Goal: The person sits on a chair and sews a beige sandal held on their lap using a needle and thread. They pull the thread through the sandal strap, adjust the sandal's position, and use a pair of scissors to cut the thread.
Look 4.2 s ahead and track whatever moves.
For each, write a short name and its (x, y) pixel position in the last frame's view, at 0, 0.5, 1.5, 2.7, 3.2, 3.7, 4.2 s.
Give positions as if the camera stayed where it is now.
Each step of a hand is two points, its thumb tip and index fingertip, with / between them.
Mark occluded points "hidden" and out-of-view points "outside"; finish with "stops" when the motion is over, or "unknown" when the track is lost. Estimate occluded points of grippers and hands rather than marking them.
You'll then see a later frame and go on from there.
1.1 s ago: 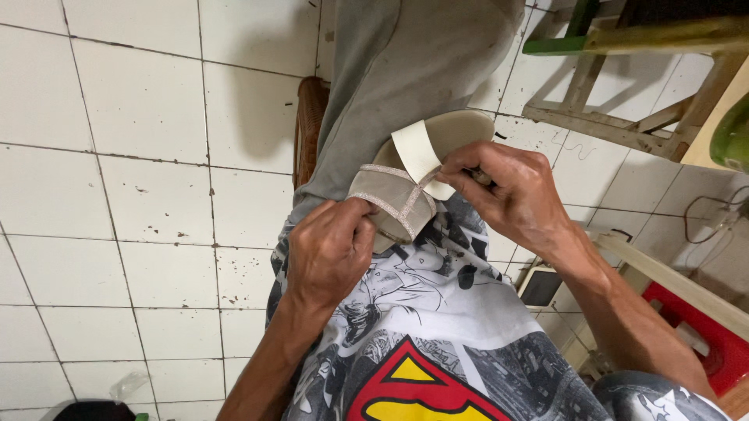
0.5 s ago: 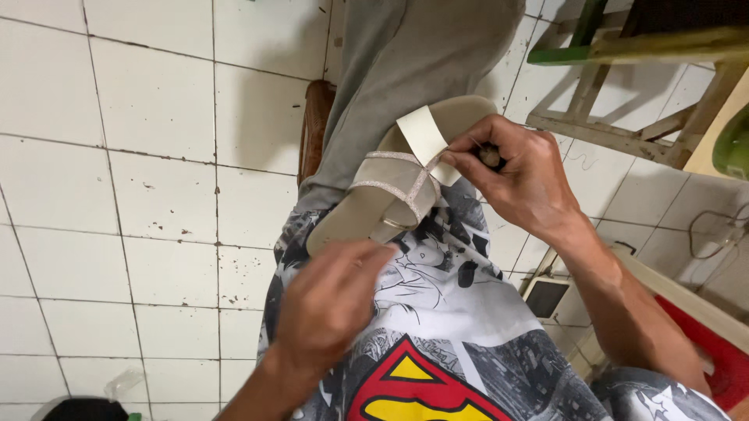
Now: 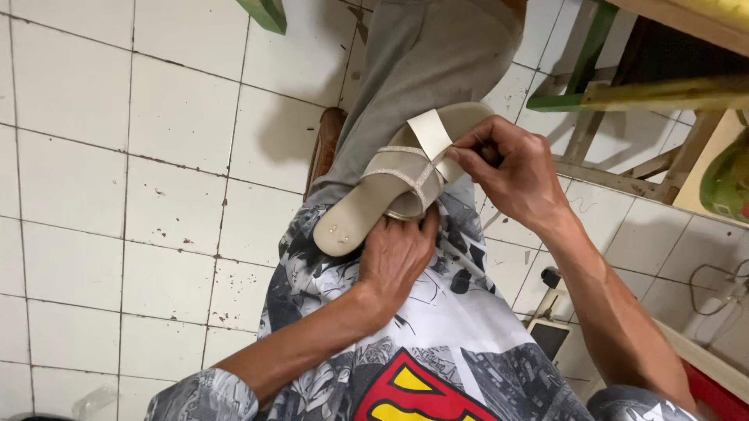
beige sandal with white straps: (400, 178) (408, 182) (397, 187) (401, 146) (407, 134) (405, 132) (402, 128)
white leather strip: hidden (470, 281) (378, 230) (400, 156) (425, 136) stops
sewing awl with dark handle: (488, 154) (493, 162) (487, 174) hidden (526, 133) (494, 144) (485, 143)
left hand: (416, 227)/(430, 206) (431, 304)/(457, 270) (366, 222)/(364, 204) (431, 145)/(424, 138) (433, 135)/(421, 114) (426, 133)/(421, 110) (425, 131)/(421, 108)
right hand: (460, 154)/(463, 148) (455, 162)/(466, 161) (453, 172)/(458, 169) (448, 133)/(451, 134) (508, 142)/(518, 122) (463, 144)/(454, 116) (458, 137)/(442, 116)

